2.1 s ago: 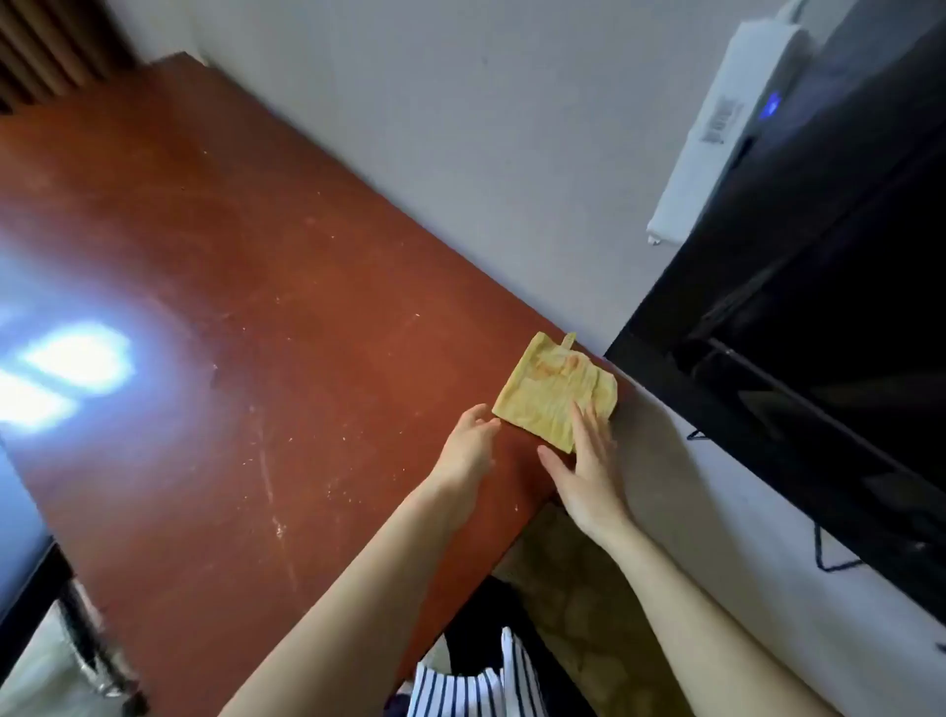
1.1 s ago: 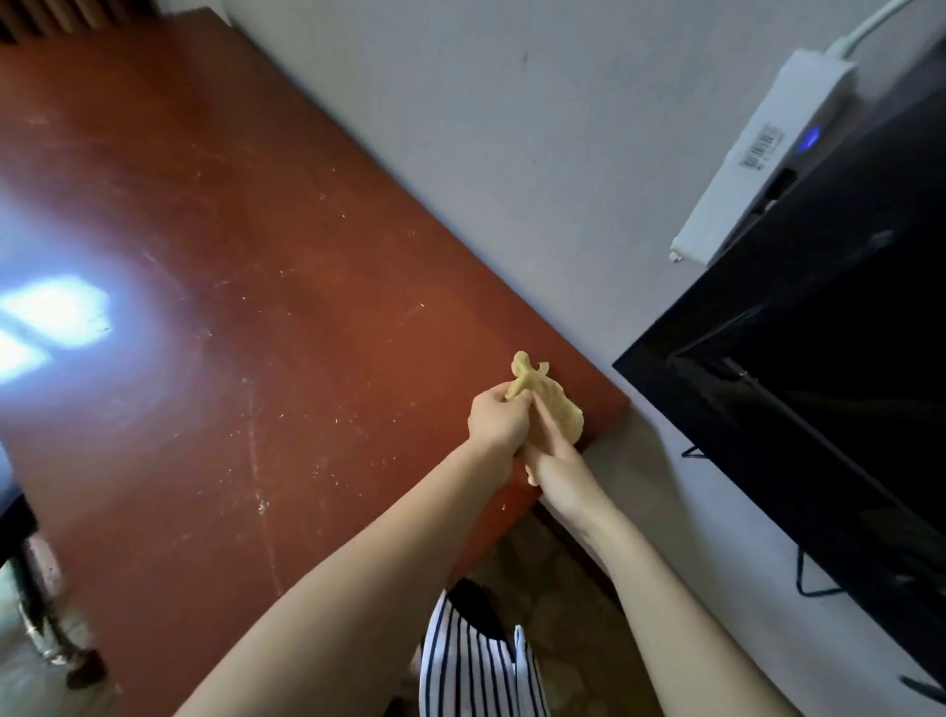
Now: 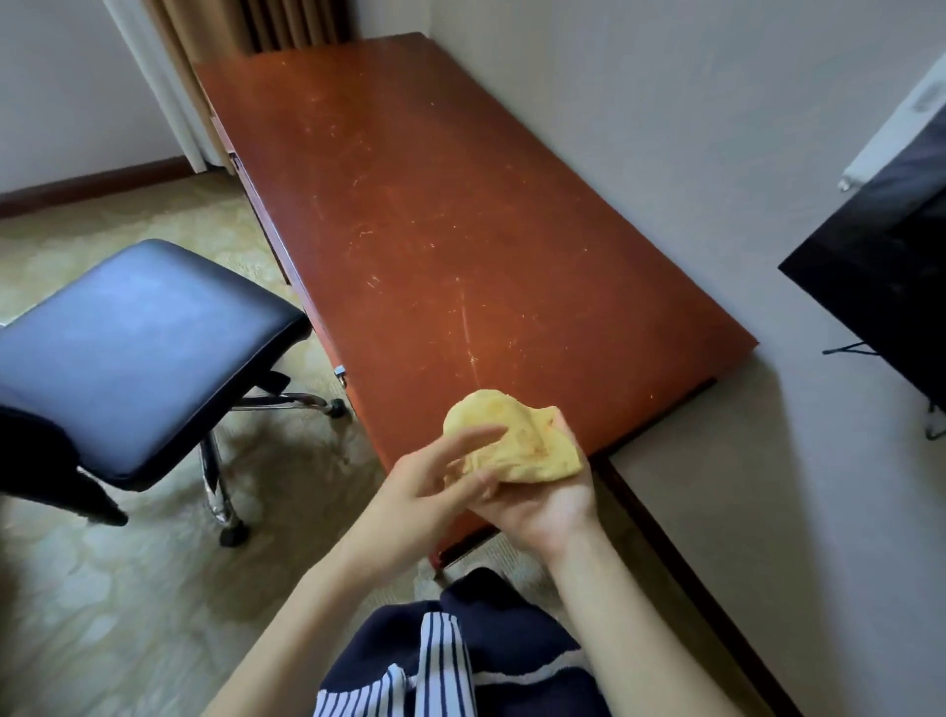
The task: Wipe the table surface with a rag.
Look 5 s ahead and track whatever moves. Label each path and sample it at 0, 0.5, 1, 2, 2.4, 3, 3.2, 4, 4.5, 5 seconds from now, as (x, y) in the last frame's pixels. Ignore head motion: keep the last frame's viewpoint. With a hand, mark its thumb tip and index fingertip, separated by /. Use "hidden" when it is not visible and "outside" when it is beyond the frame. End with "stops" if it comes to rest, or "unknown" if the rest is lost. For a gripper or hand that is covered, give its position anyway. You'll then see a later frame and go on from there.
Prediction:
yellow rag: (511, 439) (706, 382) (632, 381) (657, 362) (590, 442) (694, 339) (651, 349) (618, 410) (524, 390) (565, 454)
left hand: (498, 464)/(515, 428) (470, 477)/(461, 441) (500, 512)/(404, 451) (493, 508)/(408, 450) (491, 511)/(409, 450) (492, 514)/(411, 448) (491, 520)/(412, 449) (474, 527)/(414, 446) stops
right hand: (544, 404)/(476, 414) (698, 380)/(689, 389) (602, 407)/(612, 378) (628, 379)/(641, 344) (585, 489)/(568, 438) (670, 348)/(685, 327) (618, 363)/(633, 333) (619, 436)/(602, 401) (502, 418)/(497, 377) (577, 498)/(545, 461)

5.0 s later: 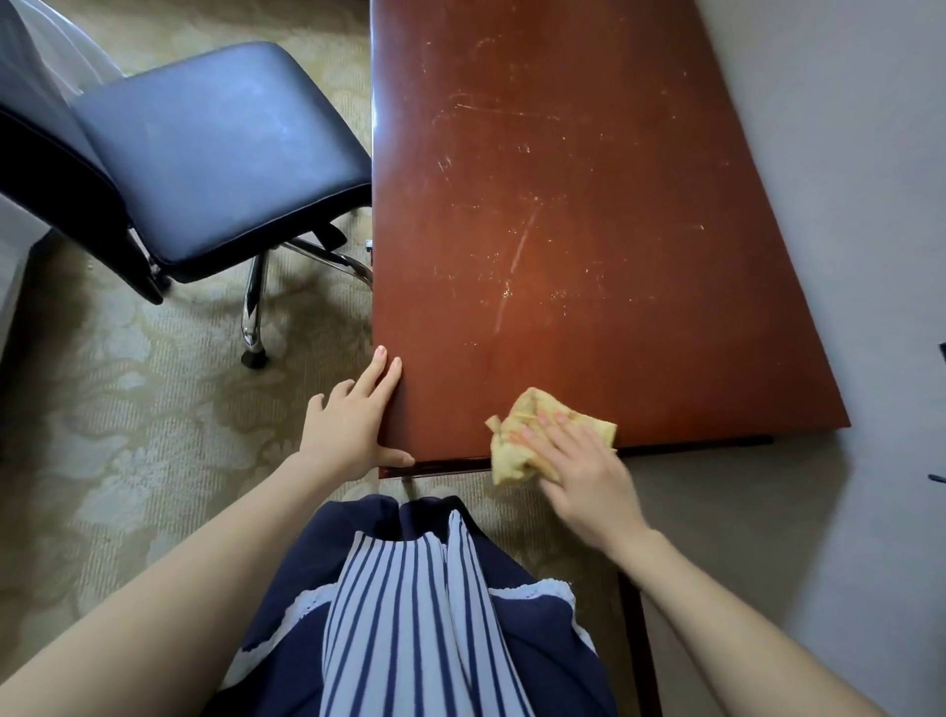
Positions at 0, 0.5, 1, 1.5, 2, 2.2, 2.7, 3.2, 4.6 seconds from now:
yellow rag: (545, 433) (573, 320) (473, 413) (565, 348) (449, 383) (471, 427) (520, 339) (413, 404) (470, 404)
left hand: (417, 460)/(396, 353) (416, 459)/(395, 353) (399, 457)/(395, 352) (400, 456)/(394, 354) (398, 453)/(377, 366) (399, 453)/(375, 369) (396, 452)/(376, 368) (336, 424)/(334, 369) (401, 434)/(386, 356)
right hand: (537, 481)/(524, 430) (541, 336)/(552, 300) (453, 450)/(444, 401) (533, 369)/(550, 322) (420, 416)/(418, 366) (448, 472)/(441, 420) (498, 353)/(503, 315) (396, 450)/(376, 404) (454, 454)/(437, 405)

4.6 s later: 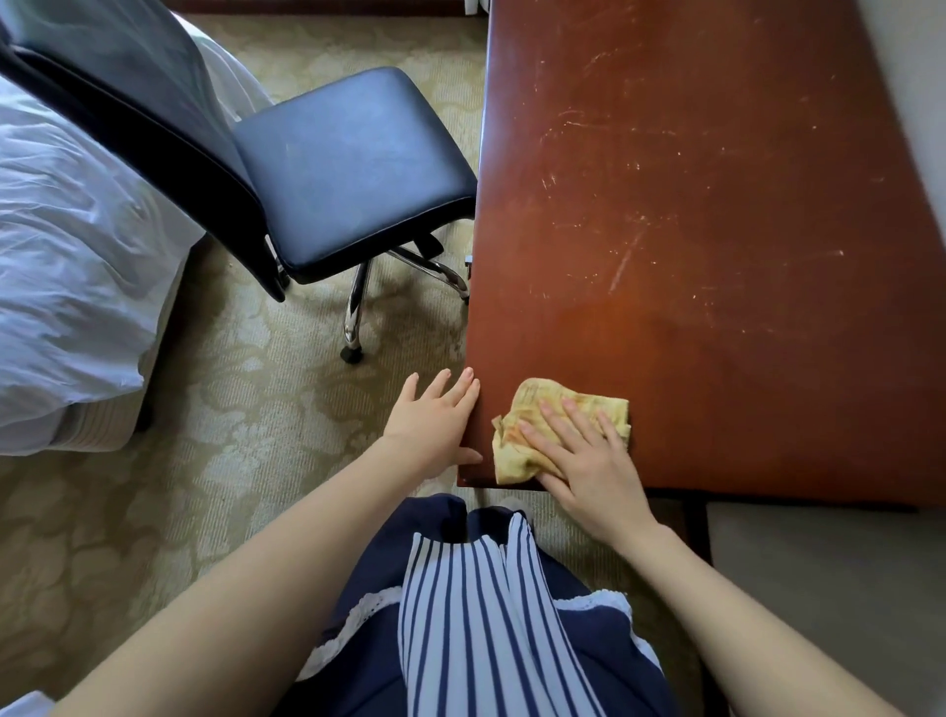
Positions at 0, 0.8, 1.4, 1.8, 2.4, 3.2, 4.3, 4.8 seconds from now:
yellow rag: (556, 427) (662, 326) (641, 451) (792, 424) (682, 299) (943, 395) (936, 407) (910, 289)
left hand: (485, 449)/(477, 371) (479, 444)/(475, 372) (538, 386)/(509, 351) (568, 392)/(577, 329) (567, 367)/(577, 322) (696, 378)/(692, 319) (690, 375)/(695, 319) (687, 370)/(696, 320)
right hand: (535, 475)/(523, 424) (627, 339)/(640, 304) (622, 495)/(608, 441) (765, 431)/(779, 387) (642, 312)/(656, 278) (898, 391)/(933, 364) (891, 419)/(926, 387) (869, 279)/(897, 260)

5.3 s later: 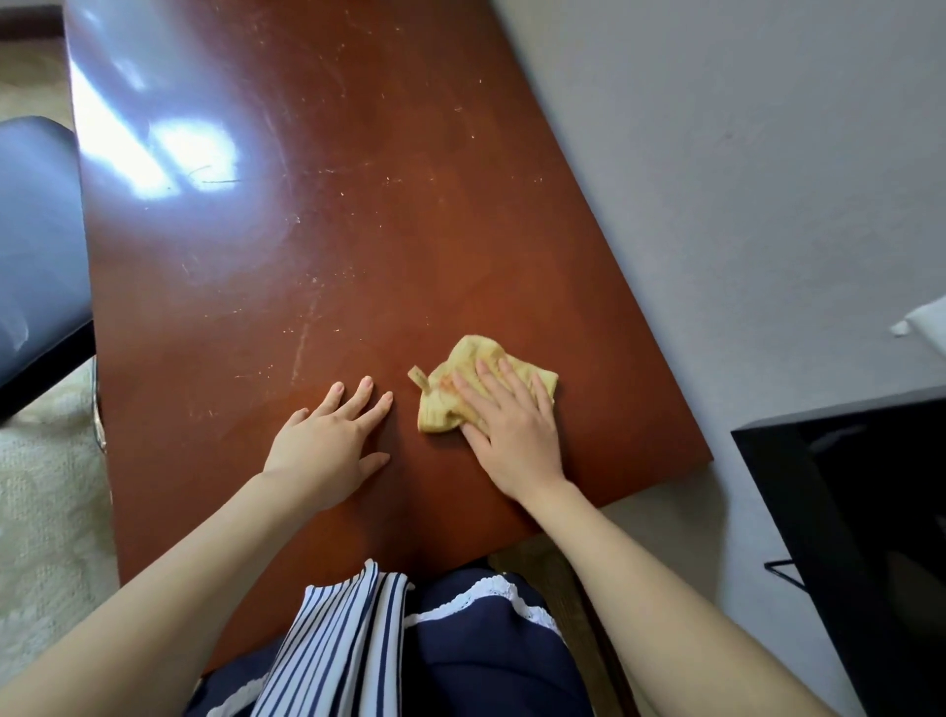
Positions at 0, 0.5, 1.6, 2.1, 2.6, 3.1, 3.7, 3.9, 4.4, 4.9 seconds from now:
yellow rag: (482, 386) (657, 409) (529, 398) (552, 286) (452, 361) (536, 348) (342, 400) (358, 448) (438, 328) (292, 373)
left hand: (392, 445)/(394, 381) (392, 448)/(393, 384) (390, 447)/(391, 382) (389, 443)/(392, 381) (379, 445)/(392, 388) (282, 490)/(145, 418) (263, 497)/(111, 458) (267, 495)/(108, 456) (274, 513)/(113, 454) (275, 515)/(109, 455)
right hand: (461, 424)/(456, 376) (625, 421)/(648, 386) (513, 430)/(517, 400) (517, 300)/(534, 263) (424, 399)/(422, 349) (518, 365)/(518, 338) (306, 443)/(279, 406) (348, 501)/(307, 475) (419, 349)/(395, 318) (257, 411)/(229, 378)

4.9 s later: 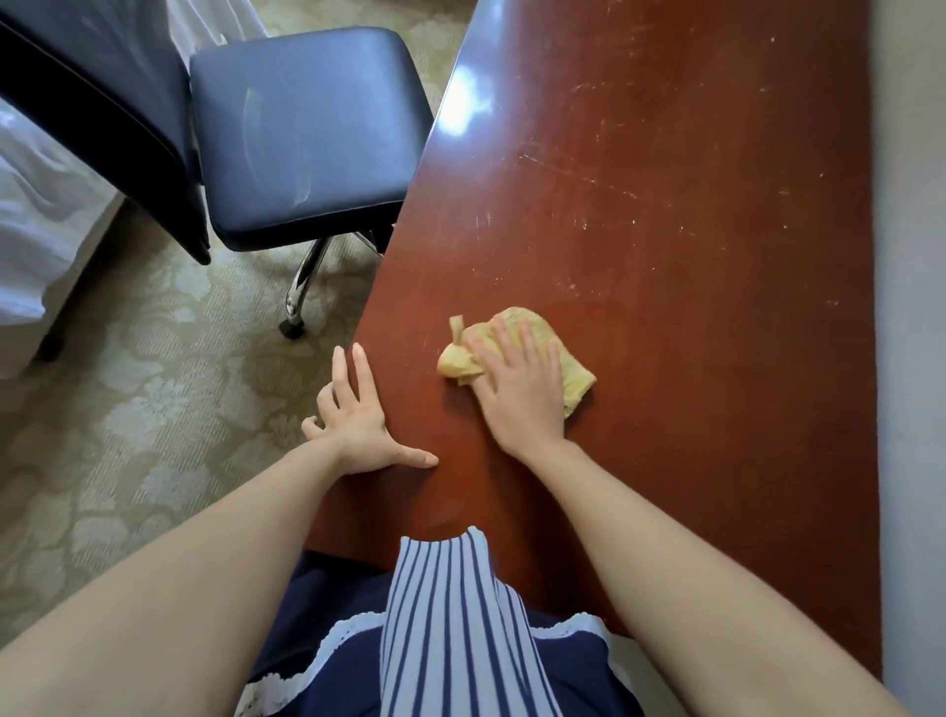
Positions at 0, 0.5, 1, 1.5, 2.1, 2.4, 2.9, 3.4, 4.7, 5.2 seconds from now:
yellow rag: (516, 356) (570, 422) (555, 300) (452, 386) (622, 353) (556, 290) (476, 426) (530, 424) (618, 455) (475, 335)
left hand: (443, 465)/(357, 340) (445, 464)/(357, 340) (444, 462)/(354, 340) (442, 462)/(355, 341) (444, 463)/(355, 341) (442, 462)/(354, 342) (436, 457)/(351, 340) (432, 451)/(431, 442) (438, 419)/(436, 386) (326, 414)/(305, 361)
right hand: (473, 371)/(466, 330) (547, 457)/(523, 416) (518, 313)/(510, 278) (413, 414)/(391, 376) (596, 355)/(587, 315) (518, 296)/(516, 260) (457, 410)/(431, 402) (597, 392)/(536, 384) (613, 448)/(607, 427) (436, 351)/(448, 299)

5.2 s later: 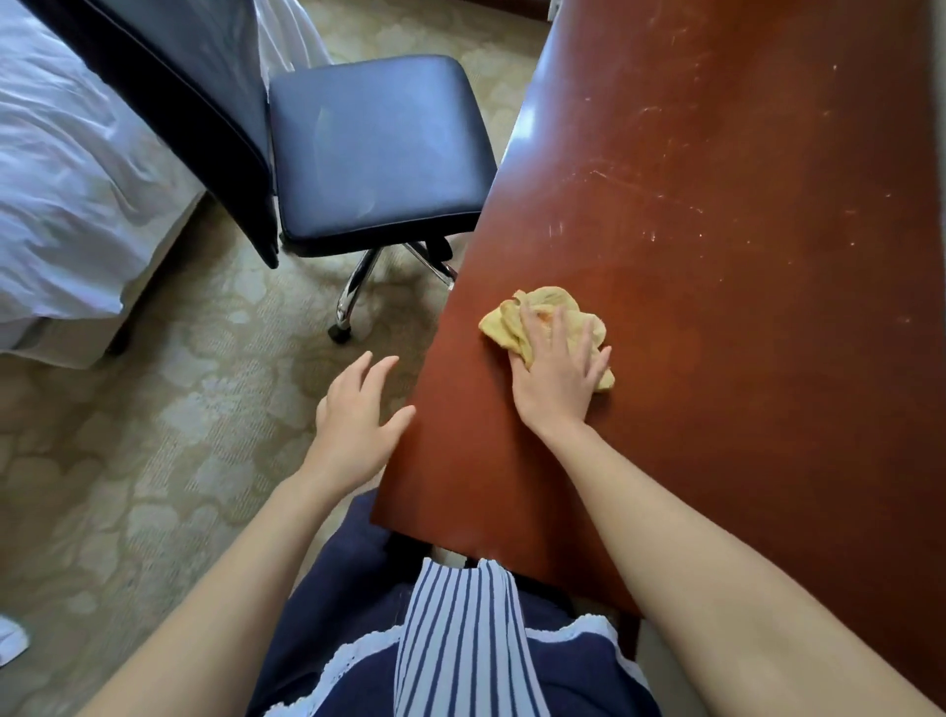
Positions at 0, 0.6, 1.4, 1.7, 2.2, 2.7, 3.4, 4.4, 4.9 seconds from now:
yellow rag: (548, 336) (484, 469) (562, 313) (463, 373) (460, 452) (479, 489) (728, 388) (503, 253) (652, 300)
left hand: (410, 401)/(392, 352) (429, 337)/(446, 276) (401, 410)/(418, 330) (385, 376)/(407, 316) (437, 333)/(485, 291) (428, 325)/(483, 290) (501, 230)/(540, 172) (492, 188)/(546, 171) (496, 191)/(550, 166)
right hand: (510, 349)/(524, 300) (463, 512)/(447, 453) (522, 325)/(547, 284) (424, 408)/(430, 357) (406, 467)/(451, 417) (461, 453)/(511, 480) (698, 352)/(750, 371) (461, 252)/(504, 228) (620, 289)/(666, 287)

